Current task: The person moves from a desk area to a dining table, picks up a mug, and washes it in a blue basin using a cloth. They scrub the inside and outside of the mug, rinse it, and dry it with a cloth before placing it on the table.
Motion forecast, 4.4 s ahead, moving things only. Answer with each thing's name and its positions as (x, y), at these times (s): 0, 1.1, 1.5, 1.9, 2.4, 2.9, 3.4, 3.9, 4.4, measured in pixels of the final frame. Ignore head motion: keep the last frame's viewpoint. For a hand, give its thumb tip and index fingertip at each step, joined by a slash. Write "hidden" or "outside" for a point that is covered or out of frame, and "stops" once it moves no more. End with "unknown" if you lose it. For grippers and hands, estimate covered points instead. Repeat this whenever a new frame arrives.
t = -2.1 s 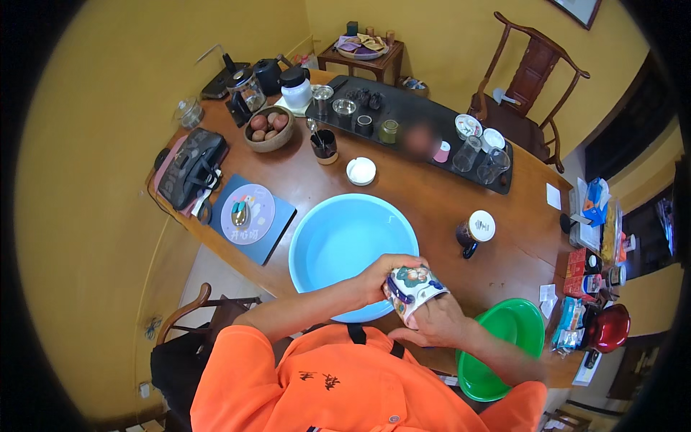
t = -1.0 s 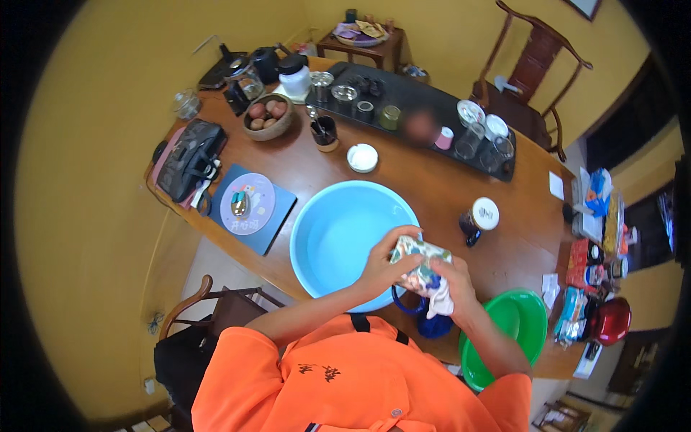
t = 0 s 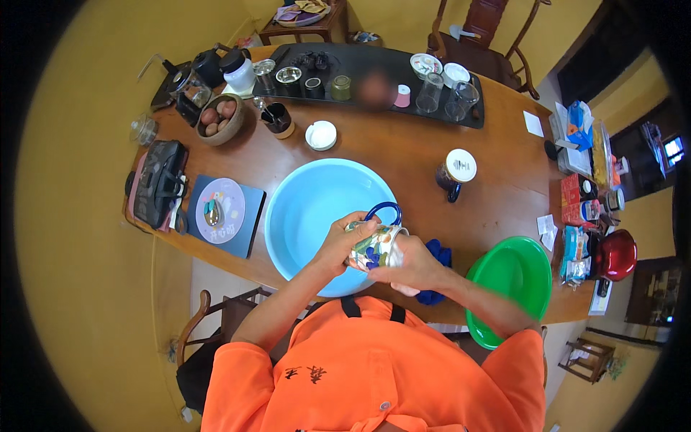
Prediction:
floral mug with blue handle: (376, 246) (381, 245) (384, 237) (379, 252) (349, 249) (319, 247) (350, 238) (369, 236) (383, 243)
white cloth: (404, 283) (395, 225) (421, 267) (504, 232) (467, 242) (468, 255) (382, 270) (396, 285) hidden
left hand: (373, 222)/(379, 221) (369, 210)/(391, 215) (378, 219)/(382, 207) (345, 204)/(400, 211) (319, 207)/(372, 204) (280, 230)/(333, 202) (328, 226)/(356, 203) (369, 242)/(368, 203) (387, 218)/(386, 207)
right hand: (375, 277)/(373, 248) (421, 246)/(393, 241) (405, 253)/(396, 237) (530, 238)/(504, 217) (493, 243)/(470, 222) (501, 262)/(477, 233) (389, 296)/(385, 259) (388, 239)/(378, 231) (390, 259)/(372, 247)

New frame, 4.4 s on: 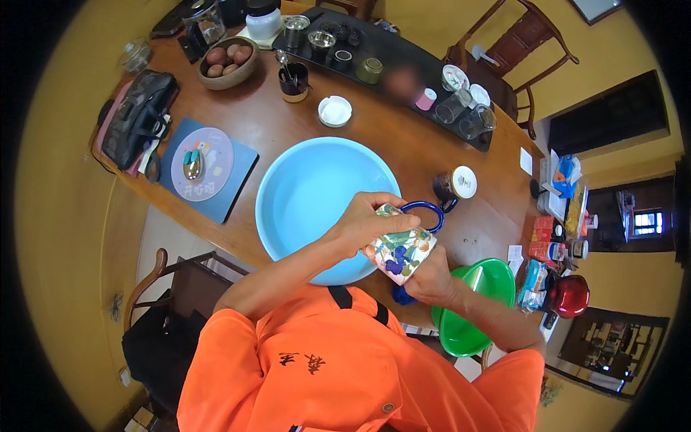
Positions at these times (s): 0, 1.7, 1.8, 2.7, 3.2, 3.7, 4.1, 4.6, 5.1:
floral mug with blue handle: (401, 244) (397, 249) (397, 248) (377, 243) (375, 239) (380, 240) (372, 246) (391, 249) (411, 233)
white cloth: hidden (413, 275) (414, 273) (396, 294) (398, 293) (401, 291) (438, 266) (459, 263) (445, 299)
left hand: (414, 221)/(408, 208) (411, 216)/(411, 222) (411, 213)/(413, 218) (387, 206)/(396, 204) (376, 202)/(385, 209) (376, 233)/(378, 202) (369, 214)/(376, 221) (387, 207)/(429, 232) (399, 207)/(443, 230)
right hand: (401, 260)/(387, 245) (384, 278)/(397, 251) (388, 275)/(399, 250) (385, 261)/(384, 246) (371, 281)/(388, 258) (406, 251)/(391, 239) (393, 286)/(394, 273) (466, 262)/(465, 254) (446, 268)/(445, 261)

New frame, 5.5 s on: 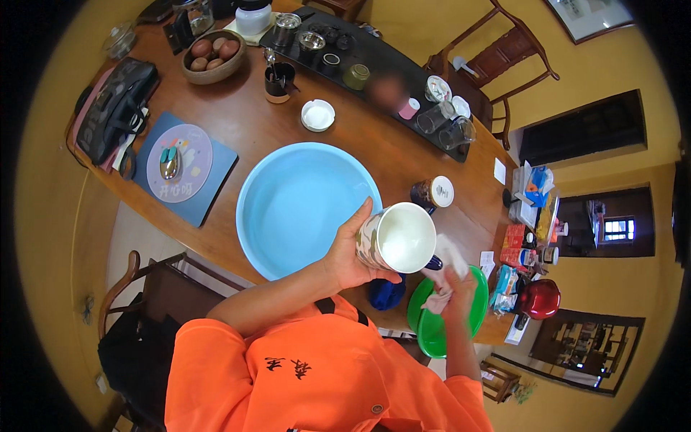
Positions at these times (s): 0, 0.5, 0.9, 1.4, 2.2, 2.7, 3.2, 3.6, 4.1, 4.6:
floral mug with blue handle: (397, 239) (390, 253) (389, 244) (380, 237) (388, 253) (374, 274) (382, 270) (390, 254) (402, 249) (368, 222)
white cloth: (446, 270) (432, 239) (418, 264) (450, 246) (438, 248) (461, 265) (475, 268) (413, 278) (418, 292) (403, 241)
left hand: (363, 200)/(402, 216) (372, 214)/(396, 233) (381, 221)/(386, 217) (360, 210)/(375, 205) (357, 209)/(390, 216) (361, 215)/(423, 250) (350, 225)/(401, 233) (371, 232)/(395, 221) (386, 250)/(385, 203) (327, 181)/(366, 190)
right hand: (446, 270)/(447, 257) (435, 267)/(421, 260) (413, 273)/(410, 250) (464, 253)/(453, 241) (443, 271)/(448, 236) (470, 288)/(468, 255) (490, 292)/(483, 258) (415, 301)/(422, 271) (418, 275)/(409, 256) (402, 251)/(411, 234)

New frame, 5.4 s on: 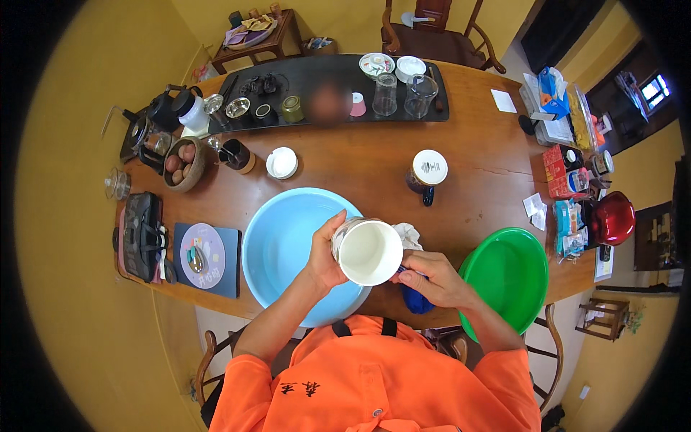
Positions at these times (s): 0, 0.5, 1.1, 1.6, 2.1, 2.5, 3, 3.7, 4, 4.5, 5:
floral mug with blue handle: (367, 251) (368, 142) (363, 147) stops
white cloth: (407, 237) (407, 237) (407, 237) (407, 237) (407, 237) (429, 242) (450, 269) (315, 273) (239, 264) (234, 256) (241, 254)
dark blue cloth: (418, 297) (418, 297) (418, 297) (418, 297) (418, 297) (418, 297) (418, 297) (422, 270) (418, 253) (427, 263) (427, 263)
left hand: (335, 210)/(374, 219) (321, 228)/(337, 230) (314, 244)/(327, 244) (316, 260)/(325, 258) (336, 270)/(343, 270) (344, 282)/(348, 280) (385, 281)/(385, 262) (314, 261)/(324, 258) (251, 257)/(246, 241) (240, 250)/(236, 233) (250, 248)/(250, 230)
right hand: (405, 270)/(402, 272) (378, 159)/(371, 170) (368, 163)/(364, 171) (411, 218)/(414, 206) (403, 250)/(407, 234) (424, 246)/(427, 233) (443, 269)/(445, 253) (409, 288)/(425, 263) (409, 265)/(423, 244) (354, 282)/(361, 269) (345, 288)/(353, 267)

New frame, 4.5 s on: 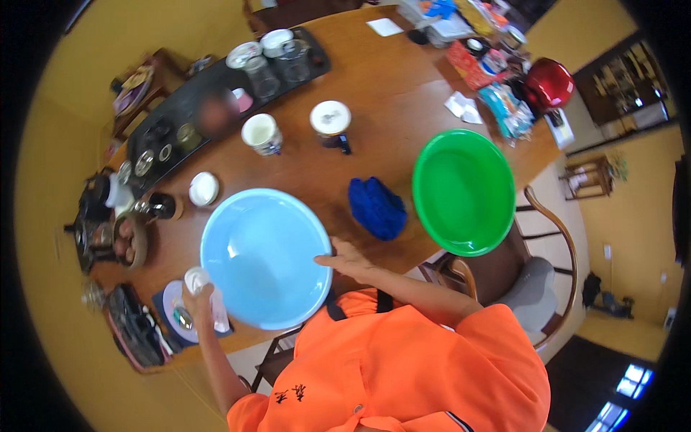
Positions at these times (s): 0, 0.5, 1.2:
right hand: (318, 260)/(320, 245) (316, 270)/(315, 247) (335, 271)/(326, 255)

